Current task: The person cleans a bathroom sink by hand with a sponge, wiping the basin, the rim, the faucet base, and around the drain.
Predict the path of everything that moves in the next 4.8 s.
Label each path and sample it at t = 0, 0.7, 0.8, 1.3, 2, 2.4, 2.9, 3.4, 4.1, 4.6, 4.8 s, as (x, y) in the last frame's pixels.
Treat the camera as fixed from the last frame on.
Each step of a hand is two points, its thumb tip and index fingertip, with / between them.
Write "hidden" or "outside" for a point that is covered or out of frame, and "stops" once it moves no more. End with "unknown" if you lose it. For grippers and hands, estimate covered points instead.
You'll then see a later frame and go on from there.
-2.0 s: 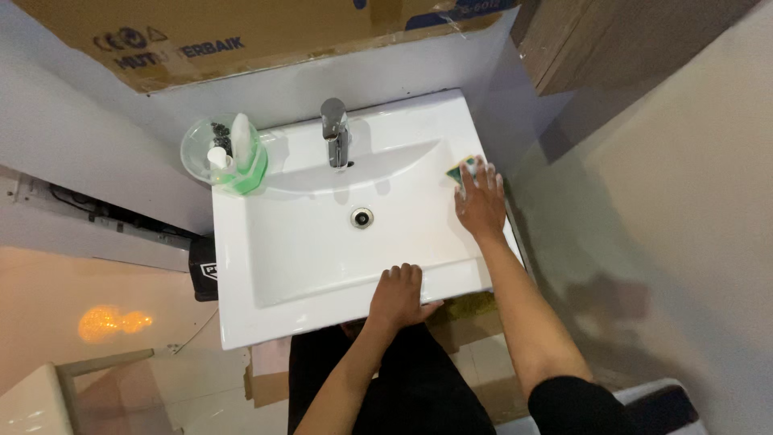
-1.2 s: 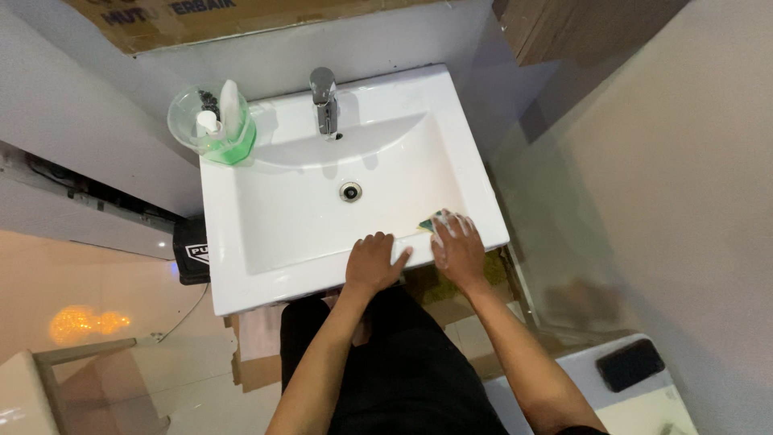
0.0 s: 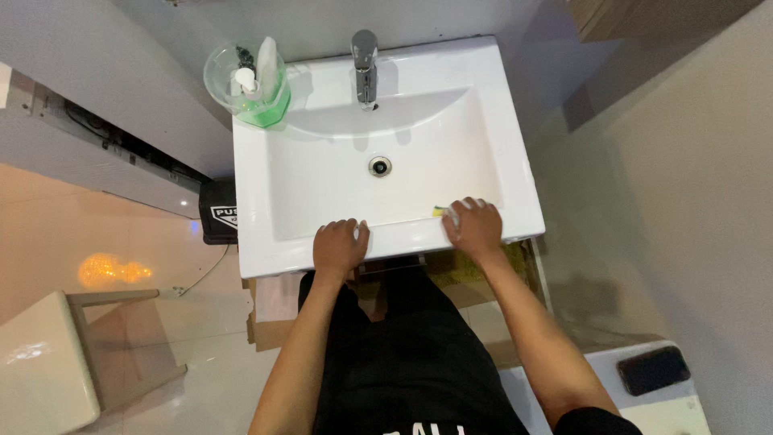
yellow and green sponge: (443, 213) (383, 221) (399, 219) (439, 213) (375, 222) (435, 212) (407, 215) (407, 214) (379, 216) (415, 211) (417, 209)
right hand: (444, 216)/(455, 214) (389, 223)/(394, 222) (404, 219)/(409, 216) (448, 209)/(448, 210) (378, 220)/(381, 222) (438, 210)/(443, 208) (411, 213)/(419, 221) (416, 216)/(419, 215) (380, 219)/(383, 214) (422, 219)/(425, 210) (423, 213)/(431, 210)

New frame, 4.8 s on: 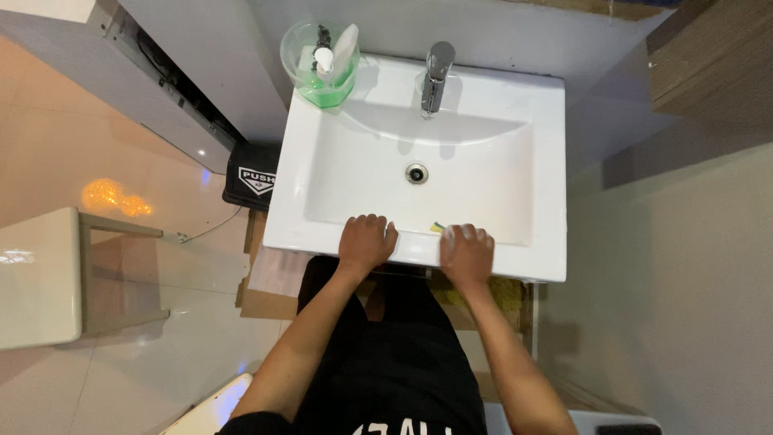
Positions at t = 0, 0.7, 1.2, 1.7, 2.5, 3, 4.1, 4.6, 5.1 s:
yellow and green sponge: (441, 230) (437, 242) (431, 236) (488, 237) (471, 231) (471, 232) (472, 230) (470, 236) (467, 243)
left hand: (391, 225)/(380, 236) (398, 240)/(382, 240) (409, 233)/(389, 241) (407, 236)/(389, 242) (408, 233)/(390, 237) (412, 232)/(394, 236) stops
right hand: (447, 235)/(454, 234) (439, 258)/(443, 249) (430, 248)/(437, 228) (492, 245)/(496, 239) (476, 236)/(478, 238) (476, 236)/(483, 235) (476, 235)/(481, 237) (476, 236)/(482, 238) (474, 243)/(480, 241)

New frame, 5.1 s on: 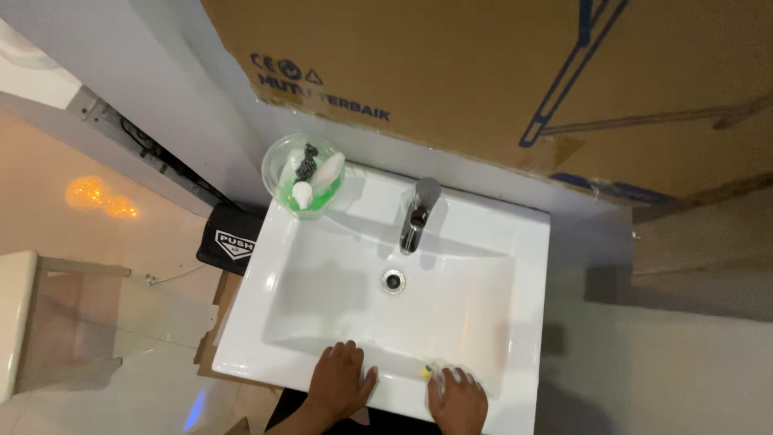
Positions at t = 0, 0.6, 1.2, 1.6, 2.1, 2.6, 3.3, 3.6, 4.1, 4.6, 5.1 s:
yellow and green sponge: (430, 372) (429, 371) (409, 368) (398, 370) (474, 387) (511, 353) (500, 368) (508, 359) (517, 290) (514, 243) (501, 246)
left hand: (373, 371)/(356, 367) (374, 366)/(358, 367) (373, 369)/(359, 370) (370, 372)/(356, 376) (298, 356)/(291, 355) (300, 352)/(289, 355) (295, 357)/(286, 364) (295, 356)/(287, 362) (298, 350)/(288, 358) stops
right hand: (436, 375)/(444, 371) (434, 374)/(443, 376) (412, 369)/(422, 372) (405, 378)/(410, 370) (472, 401)/(477, 384) (499, 364)/(516, 345) (487, 383)/(505, 360) (493, 370)/(514, 349) (505, 300)/(523, 281) (506, 250)/(521, 231) (496, 259)/(501, 237)

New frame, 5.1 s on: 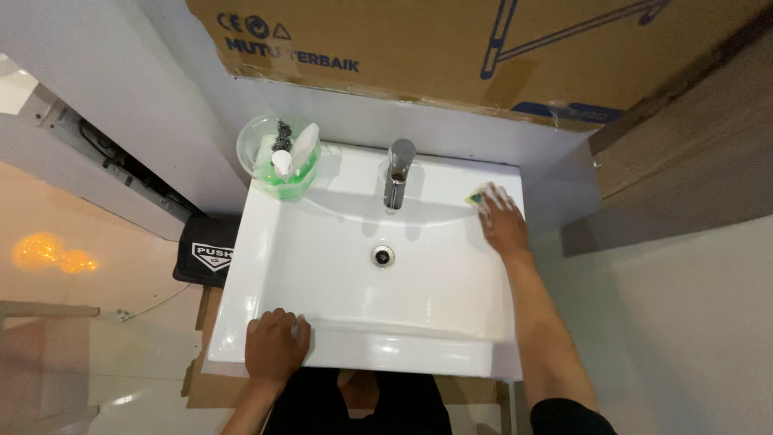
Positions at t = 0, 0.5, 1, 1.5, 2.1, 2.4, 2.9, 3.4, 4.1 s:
yellow and green sponge: (481, 198) (432, 177) (454, 192) (393, 200) (365, 184) (354, 182) (350, 166) (352, 198) (446, 195)
right hand: (479, 210)/(480, 190) (425, 187)/(436, 170) (450, 203)/(454, 185) (394, 213)/(396, 196) (363, 201)/(367, 177) (353, 194)/(355, 174) (348, 176)/(355, 158) (365, 215)/(350, 195) (444, 214)/(445, 195)

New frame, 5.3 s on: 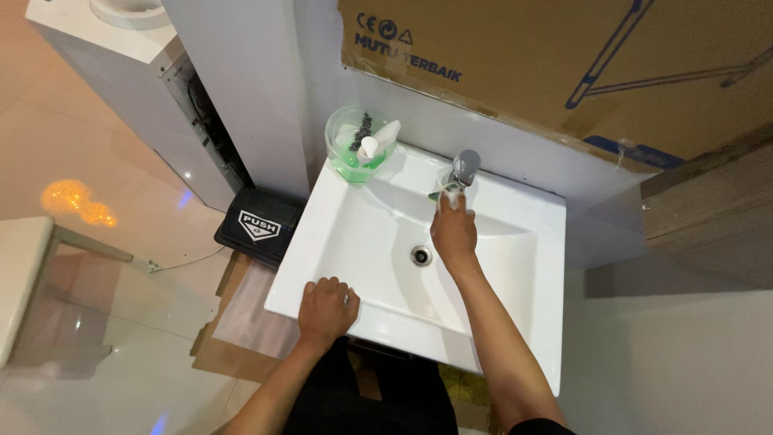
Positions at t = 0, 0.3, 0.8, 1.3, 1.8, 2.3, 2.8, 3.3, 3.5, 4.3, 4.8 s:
yellow and green sponge: (446, 192) (453, 182) (448, 206) (475, 171) (458, 150) (462, 157) (441, 202) (442, 186) (449, 183) (469, 236) (521, 218)
right hand: (438, 215)/(444, 195) (445, 196)/(459, 187) (456, 197)/(449, 197) (478, 178)/(487, 164) (456, 163)/(470, 139) (454, 184)/(459, 159) (438, 226)/(436, 204) (431, 208)/(437, 192) (436, 204)/(444, 194) (468, 259)/(466, 238) (509, 230)/(528, 212)

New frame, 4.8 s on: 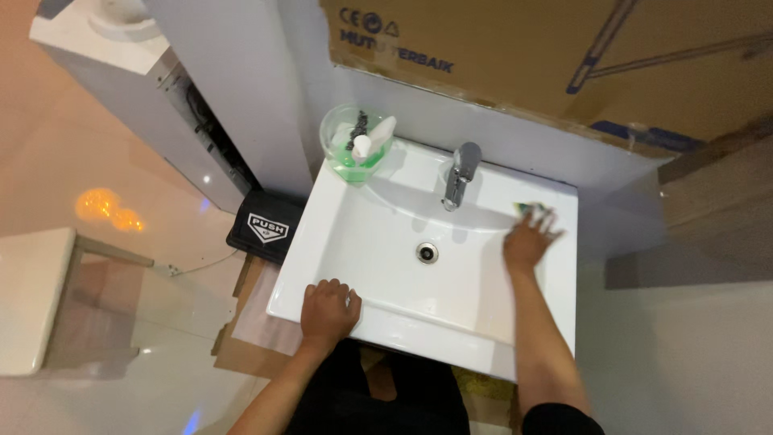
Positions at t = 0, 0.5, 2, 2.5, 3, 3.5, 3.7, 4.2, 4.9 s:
yellow and green sponge: (530, 211) (505, 210) (454, 235) (393, 248) (401, 229) (390, 252) (400, 238) (374, 231) (365, 209)
left hand: (352, 293)/(345, 304) (363, 295)/(352, 302) (337, 236)/(333, 202) (337, 237)/(331, 204) (336, 236)/(332, 204) (336, 235)/(332, 204) stops
right hand: (518, 224)/(538, 204) (510, 230)/(505, 206) (452, 247)/(455, 235) (391, 264)/(394, 244) (390, 244)/(400, 224) (394, 269)/(391, 243) (398, 252)/(401, 231) (371, 250)/(374, 227) (358, 225)/(366, 203)

